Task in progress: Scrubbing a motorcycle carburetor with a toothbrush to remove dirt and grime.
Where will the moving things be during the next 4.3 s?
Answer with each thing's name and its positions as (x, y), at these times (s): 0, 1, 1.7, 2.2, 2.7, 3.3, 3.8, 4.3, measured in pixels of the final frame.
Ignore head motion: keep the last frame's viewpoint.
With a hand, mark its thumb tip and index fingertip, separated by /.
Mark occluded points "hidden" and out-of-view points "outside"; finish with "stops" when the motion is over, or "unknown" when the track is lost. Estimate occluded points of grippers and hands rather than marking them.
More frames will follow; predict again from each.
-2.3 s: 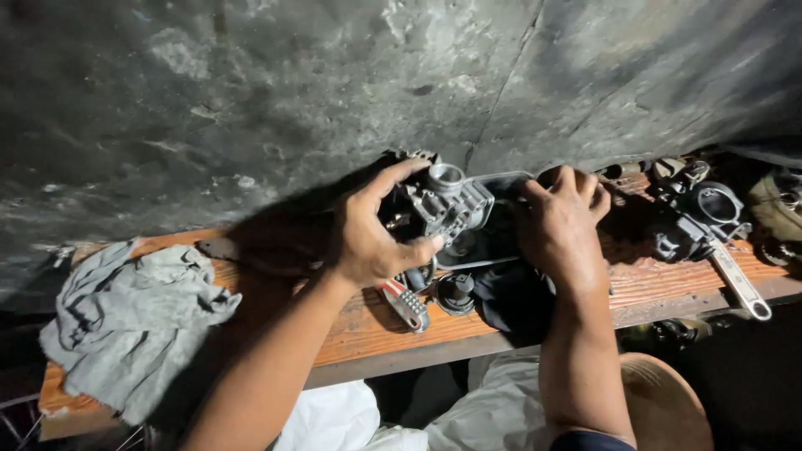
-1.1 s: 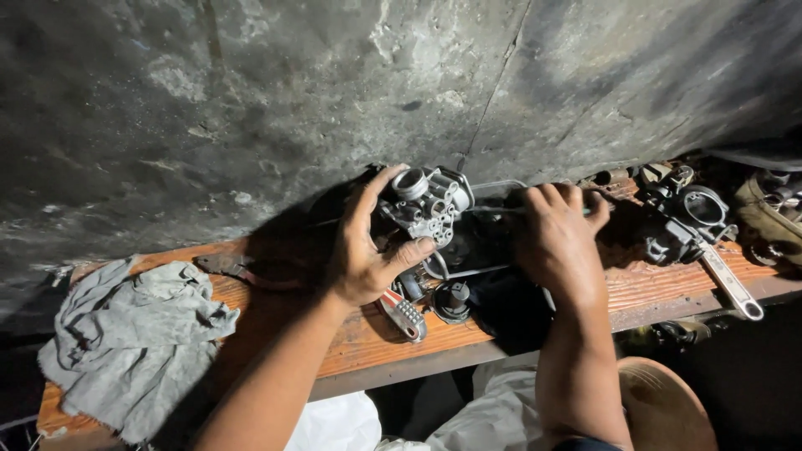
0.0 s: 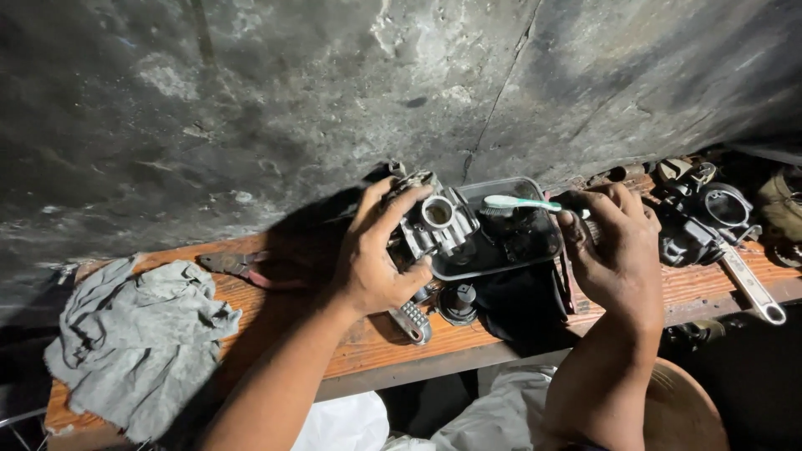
green and white toothbrush: (533, 203) (519, 220) (523, 223) (530, 233) (507, 237) (508, 241) (516, 224) (528, 217)
left hand: (421, 260)/(427, 191) (425, 266)/(433, 194) (430, 263)/(437, 194) (425, 265)/(439, 197) (423, 254)/(434, 193) (421, 255)/(437, 199) stops
right hand: (563, 215)/(566, 200) (539, 226)/(545, 212) (538, 228)/(543, 215) (539, 235)/(549, 227) (520, 236)/(527, 223) (519, 241)/(526, 228) (524, 228)/(530, 217) (532, 222)/(546, 209)

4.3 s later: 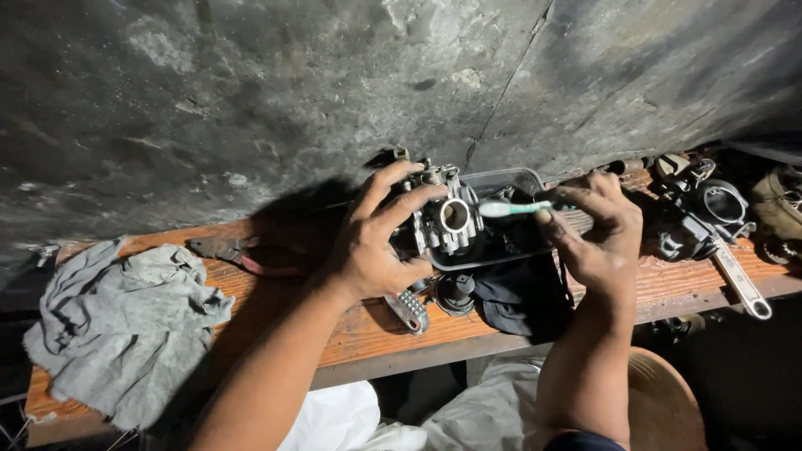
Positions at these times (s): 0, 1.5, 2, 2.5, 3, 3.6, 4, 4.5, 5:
green and white toothbrush: (530, 208) (526, 211) (538, 219) (528, 236) (529, 239) (501, 232) (524, 221) (505, 229) (536, 226)
left hand: (419, 253)/(444, 190) (429, 253)/(449, 192) (429, 255)/(450, 194) (428, 256)/(450, 193) (429, 255)/(450, 195) (441, 247)/(446, 190) (436, 246)/(431, 185) (438, 249)/(434, 187) (427, 240)/(445, 201)
right hand: (534, 214)/(548, 201) (538, 218)/(548, 205) (544, 224)/(554, 215) (544, 244)/(550, 234) (540, 246)/(548, 237) (526, 232)/(527, 216) (540, 222)/(544, 212) (516, 233)/(529, 211) (551, 231)/(566, 213)

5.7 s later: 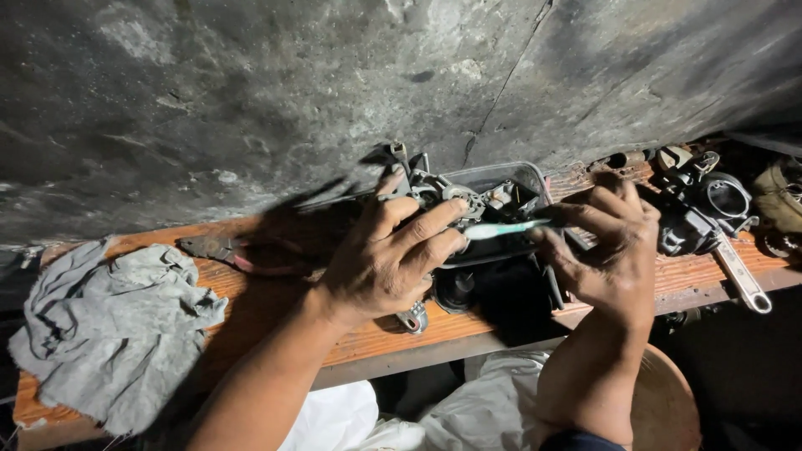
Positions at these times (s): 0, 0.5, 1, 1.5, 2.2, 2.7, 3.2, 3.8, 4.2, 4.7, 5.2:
silver motorcycle carburetor: (435, 210) (445, 214) (442, 214) (450, 217) (441, 217) (423, 205) (450, 234) (452, 239) (451, 248) stops
green and white toothbrush: (515, 228) (497, 260) (514, 239) (529, 225) (524, 215) (536, 213) (515, 228) (551, 207) (520, 223) (559, 200) (530, 227)
left hand: (431, 235)/(458, 234) (441, 245)/(464, 244) (448, 251)/(460, 257) (457, 279)/(466, 271) (441, 269)/(454, 270) (432, 241)/(396, 185) (431, 240)/(437, 178) (434, 242)/(439, 188) (435, 231)/(446, 196) (419, 237)/(422, 208) (427, 231)/(444, 197)
right hand: (533, 228)/(541, 219) (513, 256)/(518, 232) (532, 235)/(539, 228) (546, 228)/(548, 222) (541, 223)/(539, 223) (545, 222)/(556, 207) (530, 231)/(543, 207) (560, 210)/(571, 198) (535, 227)/(541, 216) (572, 208)/(582, 192) (547, 232)/(554, 220)

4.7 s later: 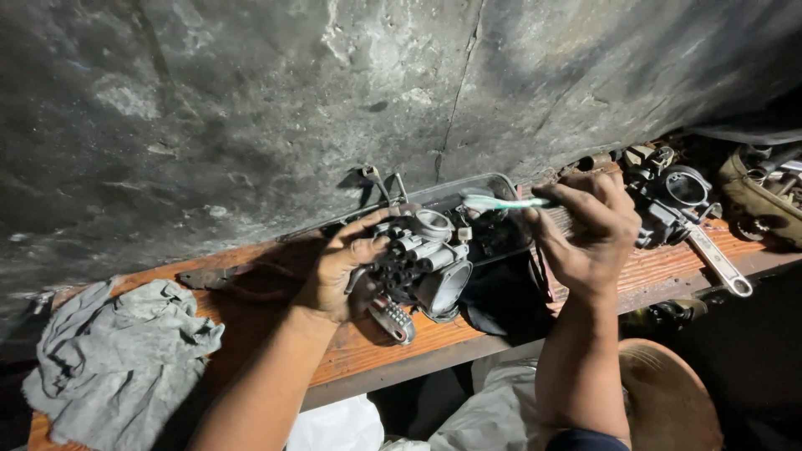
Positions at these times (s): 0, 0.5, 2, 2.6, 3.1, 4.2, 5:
silver motorcycle carburetor: (420, 257) (415, 258) (415, 242) (418, 250) (417, 247) (404, 223) (407, 225)
green and white toothbrush: (515, 203) (494, 230) (518, 232) (497, 248) (488, 267) (482, 224) (484, 242)
left hand: (391, 248)/(394, 222) (391, 241)/(409, 209) (401, 262)/(398, 194) (396, 278)/(398, 199) (395, 280)/(395, 201) (389, 252)/(371, 178) (385, 247)/(376, 193)
right hand: (526, 209)/(535, 194) (509, 233)/(515, 222) (533, 235)/(539, 224) (505, 247)/(516, 241) (503, 261)/(513, 255) (483, 242)/(489, 225) (494, 241)/(502, 232)

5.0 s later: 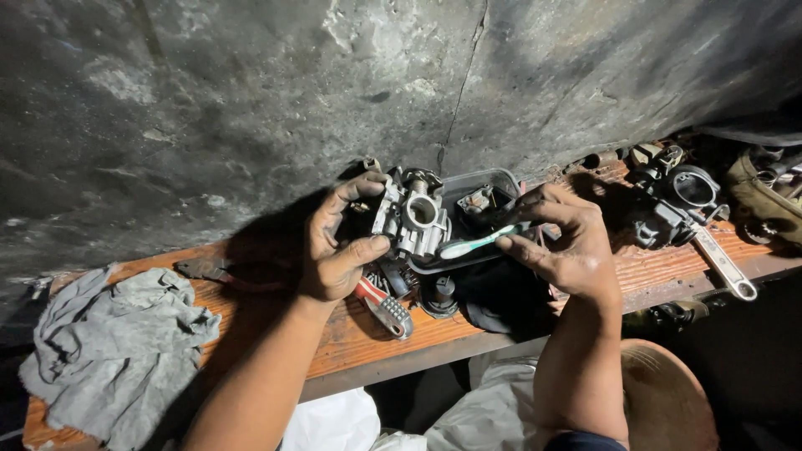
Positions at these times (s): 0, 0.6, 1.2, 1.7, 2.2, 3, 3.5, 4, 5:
silver motorcycle carburetor: (411, 219) (419, 234) (417, 241) (412, 237) (414, 246) (413, 255) (415, 265) (416, 270) (419, 250)
green and white toothbrush: (489, 238) (505, 218) (505, 223) (506, 222) (502, 228) (494, 259) (496, 253) (488, 267) (505, 232)
left hand: (388, 241)/(380, 185) (388, 256)/(375, 215) (382, 264)/(372, 220) (374, 259)/(367, 217) (376, 269)/(369, 223) (372, 270)/(372, 225) (373, 278)/(381, 229) (374, 276)/(386, 228) (376, 264)/(374, 222)
right hand: (499, 237)/(507, 228) (521, 224)/(532, 219) (511, 225)/(520, 221) (515, 225)/(526, 218) (511, 229)/(521, 224) (503, 257)/(507, 242) (505, 253)/(511, 242) (496, 267)/(501, 252) (514, 234)/(523, 227)

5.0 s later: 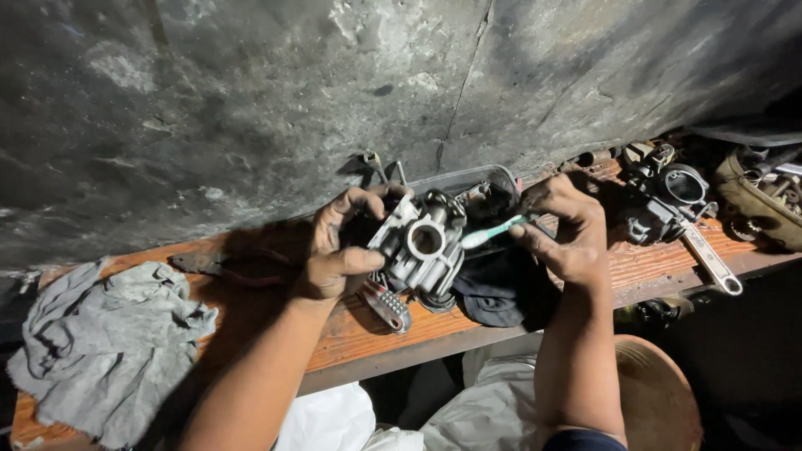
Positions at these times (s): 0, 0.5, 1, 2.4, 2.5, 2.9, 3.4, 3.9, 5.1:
silver motorcycle carburetor: (419, 244) (420, 235) (417, 210) (405, 201) (401, 198) (410, 202) stops
green and white toothbrush: (503, 228) (490, 234) (494, 198) (461, 215) (466, 220) (493, 221) (501, 225) (495, 231) (497, 238)
left hand: (377, 258)/(374, 216) (387, 253)/(377, 211) (411, 239)/(386, 210) (431, 233)/(380, 175) (429, 230)/(376, 175) (441, 236)/(393, 181) (441, 237)/(391, 181) (434, 238)/(388, 185) (437, 242)/(387, 189)
right hand: (511, 229)/(520, 223) (500, 235)/(510, 226) (512, 205)/(523, 199) (476, 222)/(490, 211) (481, 230)/(498, 219) (514, 228)/(532, 218) (521, 230)/(539, 216) (516, 234)/(529, 232) (514, 240)/(530, 238)

